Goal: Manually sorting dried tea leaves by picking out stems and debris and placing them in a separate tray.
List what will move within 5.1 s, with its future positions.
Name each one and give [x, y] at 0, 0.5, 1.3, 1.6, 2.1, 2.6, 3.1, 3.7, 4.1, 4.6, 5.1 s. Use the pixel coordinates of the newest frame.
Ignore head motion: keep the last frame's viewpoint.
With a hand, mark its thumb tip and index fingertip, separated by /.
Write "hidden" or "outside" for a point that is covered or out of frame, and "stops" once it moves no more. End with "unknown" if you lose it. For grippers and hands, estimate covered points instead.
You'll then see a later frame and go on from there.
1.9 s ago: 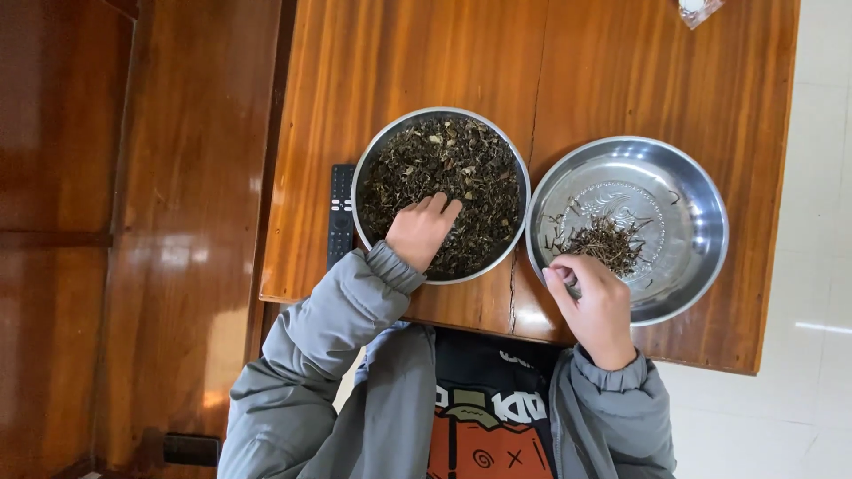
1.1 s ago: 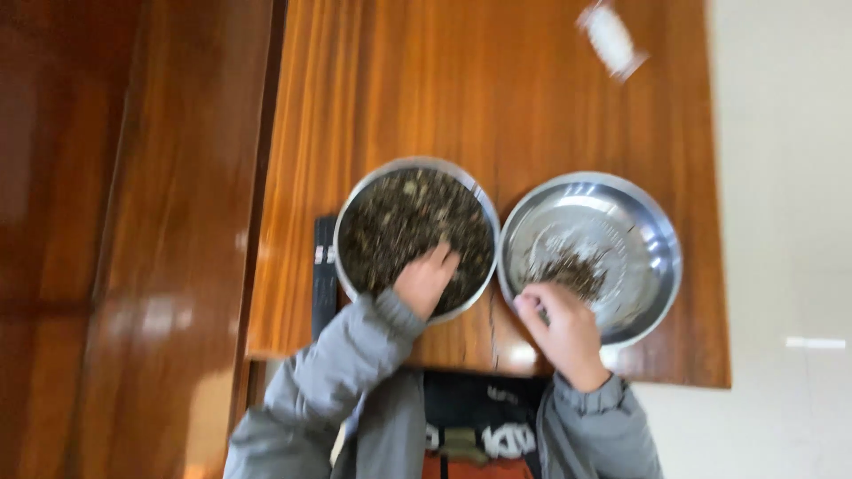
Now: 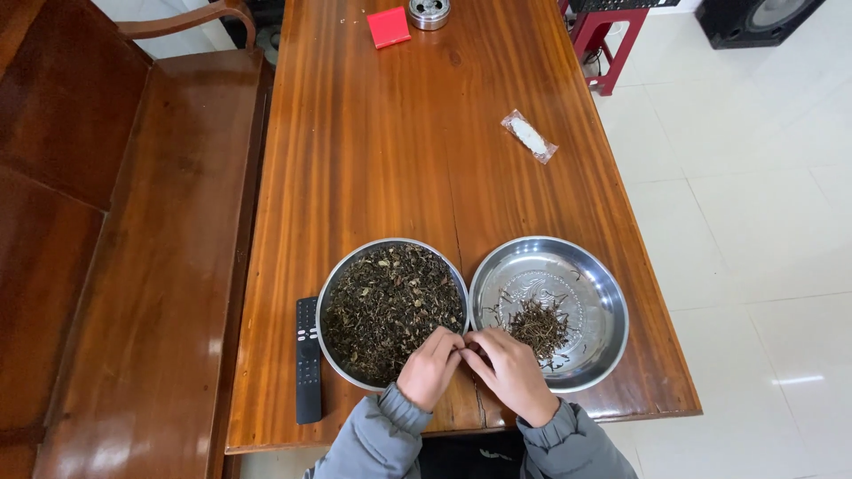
thin dried tea stem: [461, 349] [483, 341] hidden hidden hidden hidden hidden hidden hidden hidden hidden
left hand: [459, 348]/[459, 345] [457, 347]/[452, 323] [435, 331]/[425, 322] [432, 322]/[430, 317] [431, 326]/[426, 322] [428, 328]/[426, 326] [424, 324]/[425, 325] [414, 318]/[405, 318] [418, 304]/[422, 301] [422, 320]/[416, 303] [434, 307]/[420, 298]
right hand: [465, 352]/[469, 340] [487, 344]/[490, 339] [527, 324]/[529, 322] [519, 331]/[523, 326] [517, 335]/[519, 329] [514, 338]/[516, 332] [511, 340]/[513, 332] stops

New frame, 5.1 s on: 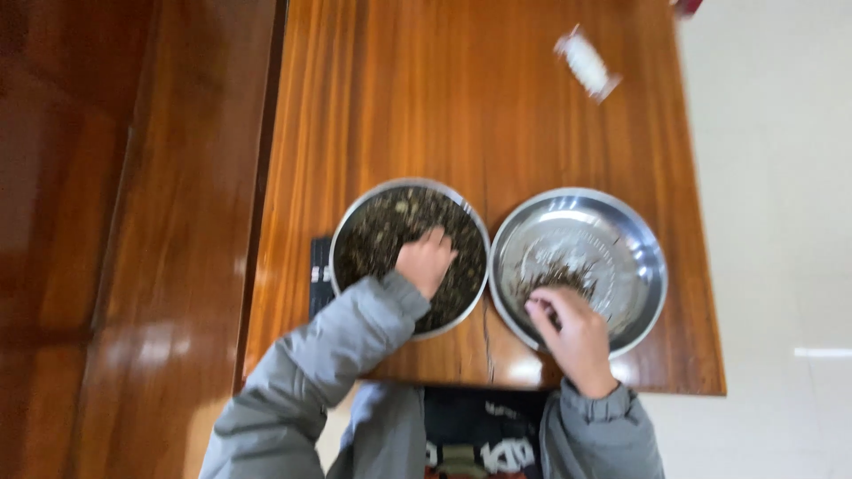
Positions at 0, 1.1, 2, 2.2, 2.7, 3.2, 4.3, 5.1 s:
thin dried tea stem: hidden hidden hidden hidden hidden hidden [529, 298] [569, 293]
left hand: [456, 256]/[443, 246] [446, 247]/[453, 235] [452, 247]/[449, 230] [449, 248]/[450, 233] [445, 243]/[459, 236] [427, 251]/[445, 246] [519, 299]/[519, 302] [554, 301]/[556, 287]
right hand: [530, 303]/[533, 299] [534, 310]/[535, 302] [533, 308]/[537, 302] [533, 309]/[537, 302] [532, 313]/[535, 302] [532, 313]/[535, 304] [526, 309]/[529, 303] [578, 304]/[583, 293]

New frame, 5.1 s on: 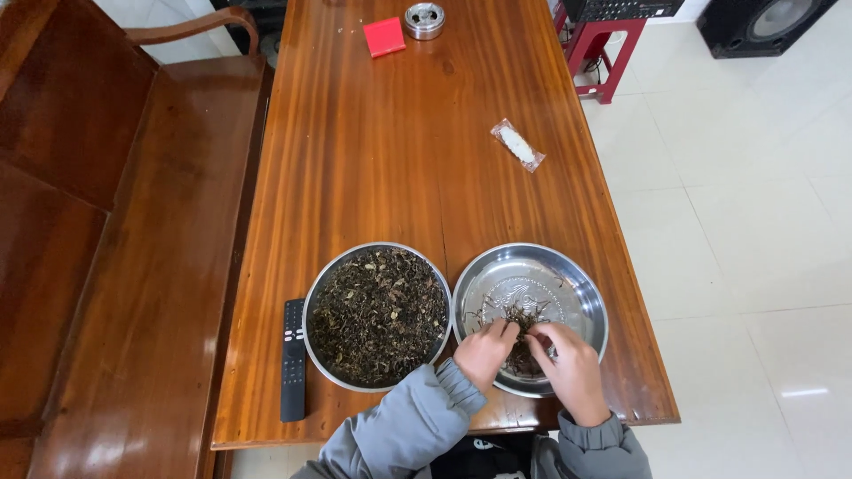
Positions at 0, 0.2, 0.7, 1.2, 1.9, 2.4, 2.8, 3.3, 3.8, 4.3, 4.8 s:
left hand: [513, 343]/[513, 329] [523, 341]/[514, 330] [512, 331]/[500, 333] [512, 334]/[501, 333] [403, 344]/[411, 335] [416, 297]/[415, 291] [418, 297]/[427, 293] [417, 296]/[424, 297] [414, 290]/[420, 293] [413, 291]/[416, 293] [425, 311]/[414, 287]
right hand: [530, 341]/[533, 330] [534, 339]/[536, 331] [511, 343]/[514, 331] [509, 338]/[510, 334] [520, 330]/[532, 339] [512, 329]/[520, 329] [511, 336]/[516, 329] [510, 337]/[514, 330] stops

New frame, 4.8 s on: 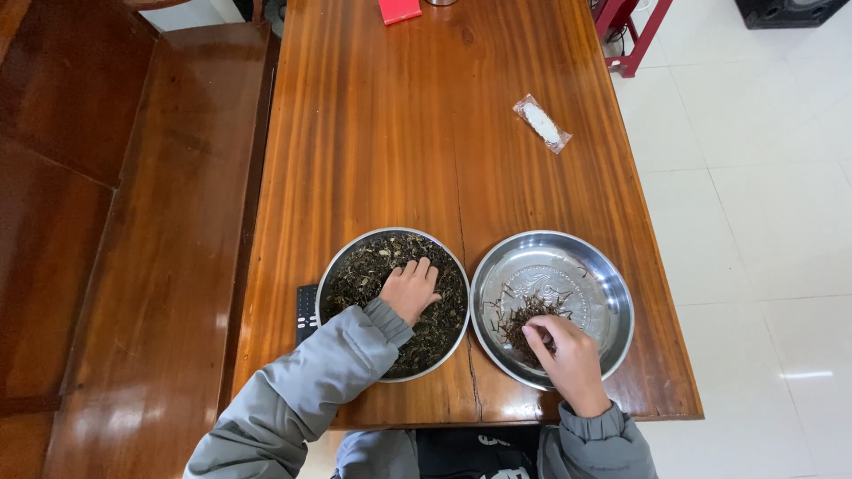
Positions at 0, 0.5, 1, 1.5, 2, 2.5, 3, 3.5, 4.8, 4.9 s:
left hand: [439, 298]/[427, 273] [411, 289]/[424, 271] [429, 281]/[425, 267] [432, 290]/[436, 279] [432, 287]/[441, 285] [417, 293]/[433, 288] [429, 305]/[433, 302] [468, 335]/[474, 337] [379, 294]/[367, 276] [396, 314]/[384, 284]
right hand: [526, 331]/[528, 324] [524, 328]/[527, 327] [518, 327]/[523, 326] [522, 333]/[525, 325] [523, 334]/[525, 326] [520, 334]/[522, 326] [502, 336]/[505, 329] [482, 340]/[482, 339] [536, 322]/[543, 329] [533, 323]/[539, 325]

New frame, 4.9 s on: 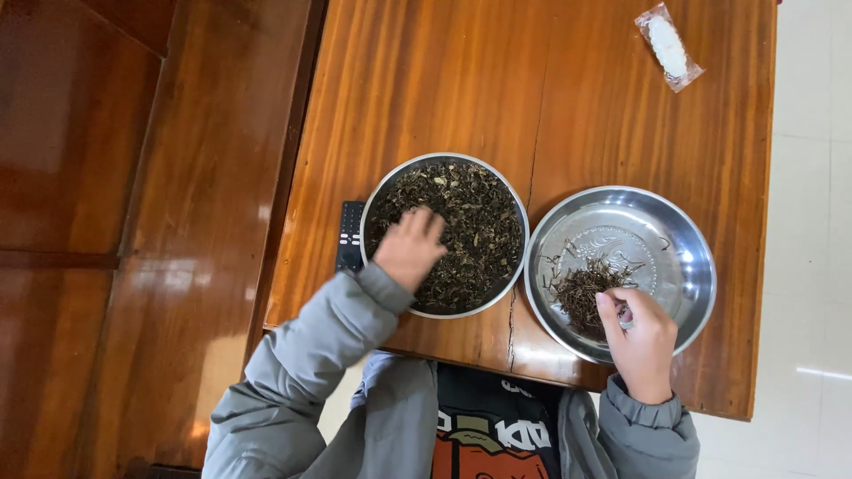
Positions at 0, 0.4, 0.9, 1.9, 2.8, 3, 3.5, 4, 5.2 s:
left hand: [445, 251]/[438, 217] [441, 203]/[435, 196] [428, 196]/[435, 189] [480, 232]/[480, 236] [534, 299]/[548, 304] [525, 275]/[523, 271] [476, 246]/[475, 198] [452, 221]/[445, 212] [452, 192]/[456, 174]
right hand: [602, 296]/[607, 299] [593, 297]/[597, 296] [593, 304]/[595, 296] [574, 303]/[576, 300] [551, 307]/[551, 309] [560, 302]/[559, 300] [600, 298]/[607, 289] [589, 287]/[596, 289] [586, 292]/[591, 292]

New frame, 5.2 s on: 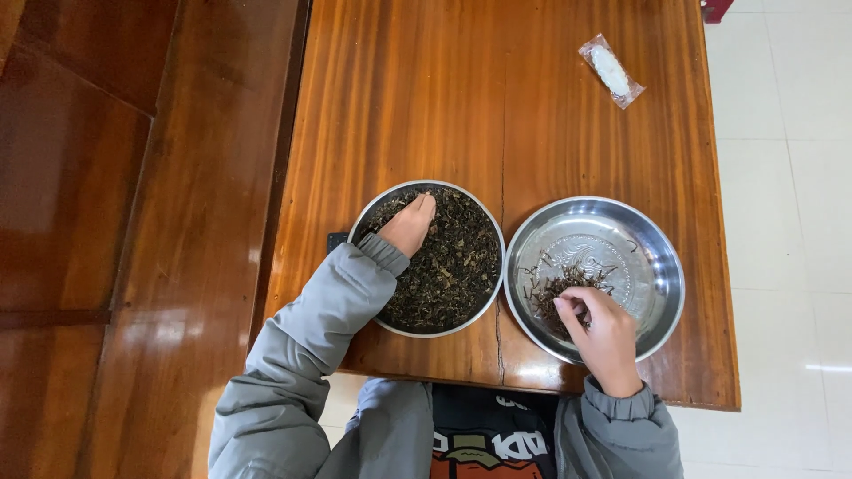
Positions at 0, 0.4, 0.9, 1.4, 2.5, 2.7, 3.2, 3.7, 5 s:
left hand: [429, 218]/[432, 201] [435, 219]/[434, 208] [428, 216]/[432, 216] [477, 272]/[483, 267] [436, 217]/[432, 207] [433, 214]/[435, 210] [421, 220]/[432, 212] [449, 274]/[439, 236] [435, 289]/[424, 280]
right hand: [560, 298]/[564, 298] [558, 301]/[562, 299] [555, 305]/[558, 299] [532, 310]/[537, 298] [565, 293]/[575, 299] [565, 299]/[572, 302] [563, 304]/[565, 301] [552, 298]/[557, 293] [435, 242]/[439, 236]

